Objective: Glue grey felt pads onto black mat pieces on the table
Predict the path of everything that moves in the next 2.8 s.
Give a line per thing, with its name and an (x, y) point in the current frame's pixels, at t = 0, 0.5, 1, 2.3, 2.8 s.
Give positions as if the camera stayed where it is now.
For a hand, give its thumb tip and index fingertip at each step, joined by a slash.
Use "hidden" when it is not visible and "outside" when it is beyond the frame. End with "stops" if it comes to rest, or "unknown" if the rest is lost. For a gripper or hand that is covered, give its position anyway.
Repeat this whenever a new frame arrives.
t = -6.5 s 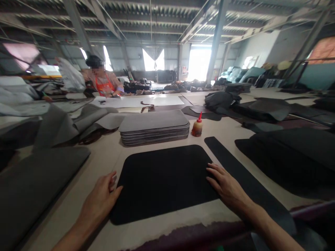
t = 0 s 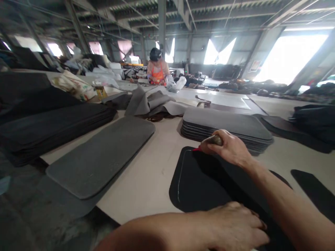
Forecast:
glue bottle with red nozzle: (209, 144) (259, 157) (331, 182) outside (271, 233)
left hand: outside/(265, 243) (250, 223)/(247, 215) (230, 195)/(215, 178) (214, 180)/(214, 172) (208, 168)/(213, 169)
right hand: (210, 144)/(213, 139) (260, 155)/(260, 149) (329, 179)/(332, 175) outside (268, 231)/(265, 215)

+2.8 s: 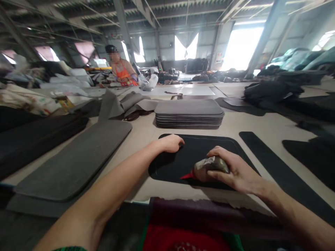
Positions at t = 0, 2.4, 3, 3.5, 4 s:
glue bottle with red nozzle: (208, 169) (230, 116) stops
long black strip: (280, 171) (278, 175) (276, 178) (267, 183) (286, 194)
left hand: (178, 147)/(184, 147) (150, 141)/(149, 143) (151, 141)/(149, 142) unknown
right hand: (211, 171)/(209, 162) (247, 143)/(253, 143) (244, 144)/(251, 144) (294, 140)/(288, 142) (279, 179)/(268, 185)

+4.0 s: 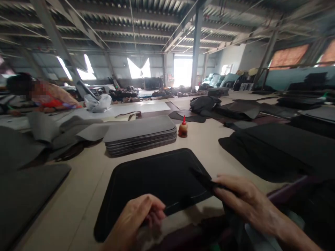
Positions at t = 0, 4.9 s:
long black strip: (222, 199) (168, 202)
left hand: (150, 193)/(160, 209) (97, 223)/(97, 231)

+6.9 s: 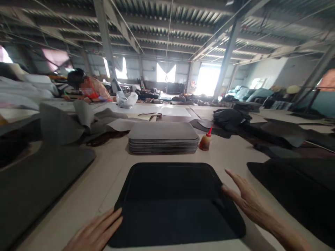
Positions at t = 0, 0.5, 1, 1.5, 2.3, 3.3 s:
glue bottle with red nozzle: (205, 142) (206, 141) (213, 147) (170, 210) (127, 225) (138, 224)
right hand: (225, 186)/(224, 171) (200, 145)/(203, 143) (209, 155)/(211, 146) (182, 210)/(182, 194) (145, 217)/(140, 213) (156, 214)/(150, 213)

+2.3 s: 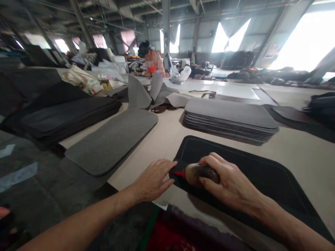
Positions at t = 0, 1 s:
glue bottle with red nozzle: (198, 174) (212, 178)
left hand: (173, 180)/(177, 165) (173, 180)/(174, 173)
right hand: (206, 177)/(202, 172) (220, 179)/(215, 176)

